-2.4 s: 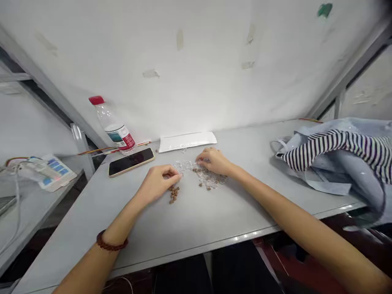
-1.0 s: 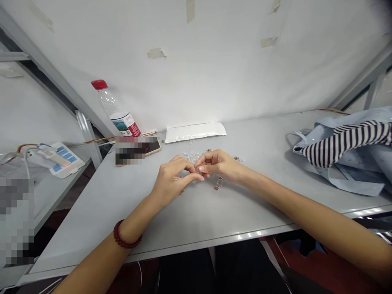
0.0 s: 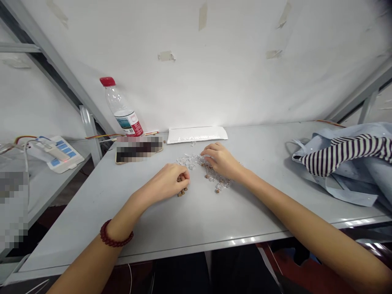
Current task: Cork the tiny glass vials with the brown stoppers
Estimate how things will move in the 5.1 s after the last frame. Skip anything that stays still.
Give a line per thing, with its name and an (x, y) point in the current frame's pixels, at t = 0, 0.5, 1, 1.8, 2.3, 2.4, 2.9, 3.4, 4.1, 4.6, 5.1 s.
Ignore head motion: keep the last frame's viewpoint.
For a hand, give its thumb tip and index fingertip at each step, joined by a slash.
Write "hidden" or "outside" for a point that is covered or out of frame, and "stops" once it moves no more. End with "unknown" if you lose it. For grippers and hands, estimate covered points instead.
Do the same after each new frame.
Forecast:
brown cork stopper: hidden (191, 173) (195, 171) (192, 161) (194, 164) (194, 164) (198, 164) (195, 166) hidden hidden hidden
left hand: (188, 181)/(188, 187) (190, 172)/(192, 176) (195, 171)/(195, 174) (193, 160)/(191, 164) (194, 163)/(192, 167) (195, 163)/(194, 167) (199, 170)/(195, 165) (200, 173)/(197, 166) (194, 169)/(193, 171) (188, 185)/(187, 191) (190, 179)/(192, 182)
right hand: (208, 158)/(200, 158) (207, 162)/(201, 164) (209, 164)/(209, 168) (198, 162)/(201, 166) (197, 162)/(200, 167) (197, 163)/(200, 169) (197, 163)/(201, 168) (197, 164)/(198, 166) (206, 159)/(203, 157) (208, 158)/(204, 157) (203, 162)/(197, 165)

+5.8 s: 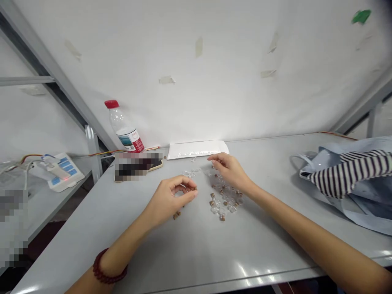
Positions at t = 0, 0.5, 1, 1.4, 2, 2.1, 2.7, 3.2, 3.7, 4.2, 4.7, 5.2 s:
tiny glass vial: hidden hidden (203, 174) (195, 182) (195, 187) (194, 188) (195, 193) (196, 195) (202, 179) hidden hidden hidden
brown cork stopper: (195, 191) (190, 184) (187, 182) (191, 184) (192, 186) (191, 187) (193, 193) (194, 195) (200, 178) hidden hidden hidden
brown cork stopper: hidden hidden hidden hidden hidden hidden hidden hidden hidden hidden (189, 194) (192, 186)
left hand: (196, 191)/(195, 189) (194, 186)/(190, 183) (190, 182)/(189, 185) (192, 183)/(192, 181) (192, 188)/(190, 188) (193, 188)/(190, 189) (194, 194)/(189, 194) (195, 197)/(186, 201) (185, 200)/(183, 198) (188, 200)/(181, 205) (192, 195)/(187, 197) (195, 189)/(191, 191)
right hand: (213, 161)/(207, 161) (208, 172)/(202, 174) (208, 173)/(204, 176) (196, 182)/(195, 182) (195, 190)/(194, 189) (196, 189)/(194, 190) (199, 193)/(193, 197) (202, 195)/(191, 205) (203, 179)/(202, 182) (194, 185)/(188, 182) (198, 184)/(194, 186) (194, 185)/(191, 184)

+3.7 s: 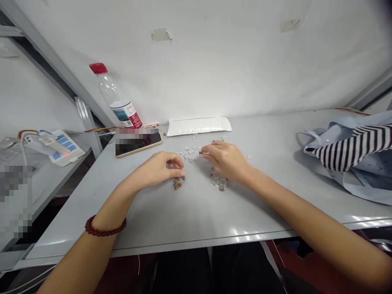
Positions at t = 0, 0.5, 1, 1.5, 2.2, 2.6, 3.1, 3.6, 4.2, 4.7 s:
tiny glass vial: hidden hidden (195, 155) (195, 157) (193, 165) (195, 155) hidden hidden hidden hidden
brown cork stopper: hidden hidden (189, 167) (193, 160) (191, 165) hidden hidden hidden hidden hidden
tiny glass vial: hidden hidden hidden hidden hidden hidden hidden (197, 146) (195, 160) (194, 166)
brown cork stopper: hidden hidden hidden hidden hidden (161, 179) (164, 178) (177, 158) (192, 162) (190, 166)
left hand: (186, 173)/(184, 171) (188, 173)/(182, 177) (192, 168)/(187, 171) (196, 162)/(191, 164) (201, 171)/(191, 175) (178, 151)/(173, 161) (167, 179)/(162, 181) (180, 160)/(176, 161) (195, 168)/(189, 166) (194, 169)/(188, 172)
right hand: (204, 153)/(203, 157) (195, 160)/(188, 157) (198, 159)/(195, 160) (195, 158)/(192, 158) (195, 167)/(192, 168) (197, 155)/(195, 158) (200, 147)/(195, 146) (203, 147)/(199, 150) (199, 161)/(193, 166) (196, 166)/(192, 175)

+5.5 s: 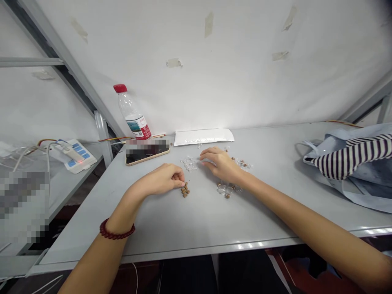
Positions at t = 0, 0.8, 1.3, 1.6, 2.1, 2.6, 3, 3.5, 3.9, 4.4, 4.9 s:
tiny glass vial: hidden (195, 171) (201, 171) (203, 172) (204, 183) (200, 174) (205, 165) hidden hidden hidden hidden
brown cork stopper: (185, 185) (186, 172) (198, 172) (201, 172) (203, 184) (198, 175) hidden hidden hidden hidden hidden
tiny glass vial: hidden hidden hidden hidden hidden hidden hidden hidden (201, 144) (209, 148) (199, 164)
brown cork stopper: hidden hidden hidden hidden hidden hidden hidden hidden hidden (190, 174) (194, 165)
left hand: (185, 184)/(183, 187) (189, 173)/(186, 175) (200, 173)/(196, 172) (203, 173)/(198, 172) (207, 186)/(197, 182) (200, 177)/(193, 177) (190, 184)/(188, 183) (189, 184)/(186, 186) (187, 185)/(186, 187) (195, 173)/(189, 179) (198, 161)/(192, 169)
right hand: (205, 162)/(199, 163) (200, 172)/(196, 173) (204, 172)/(201, 172) (203, 172)/(202, 169) (208, 185)/(210, 177) (207, 174)/(201, 178) (211, 163)/(203, 167) (199, 144)/(196, 147) (205, 149)/(200, 149) (209, 148)/(209, 150) (203, 168)/(199, 165)

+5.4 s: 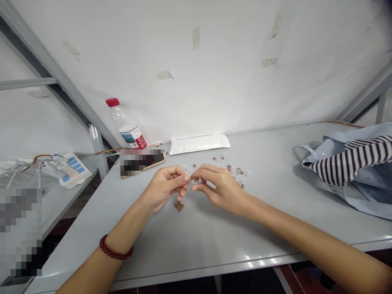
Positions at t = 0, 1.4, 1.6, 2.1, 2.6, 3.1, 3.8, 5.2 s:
tiny glass vial: hidden hidden hidden (205, 159) (194, 176) (191, 176) (192, 176) (188, 183)
brown cork stopper: hidden hidden (180, 201) (181, 180) (193, 179) (189, 175) (189, 174) (185, 184)
left hand: (191, 175)/(184, 182) (176, 206)/(179, 204) (176, 204)/(180, 204) (185, 181)/(182, 180) (196, 180)/(191, 177) (191, 176)/(188, 173) (191, 174)/(186, 173) (188, 186)/(185, 182)
right hand: (194, 184)/(191, 184) (192, 173)/(185, 172) unknown

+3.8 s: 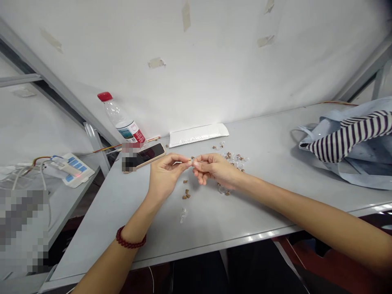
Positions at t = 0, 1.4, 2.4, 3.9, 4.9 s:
brown cork stopper: (190, 163) (188, 171) hidden hidden hidden
left hand: (193, 162)/(188, 161) (191, 173)/(187, 170) (186, 181)/(187, 183) (199, 151)/(197, 157) (190, 151)/(188, 157)
right hand: (191, 164)/(195, 170) (190, 170)/(188, 173) (193, 165)/(206, 171) (207, 138)/(212, 154) (205, 151)/(201, 149)

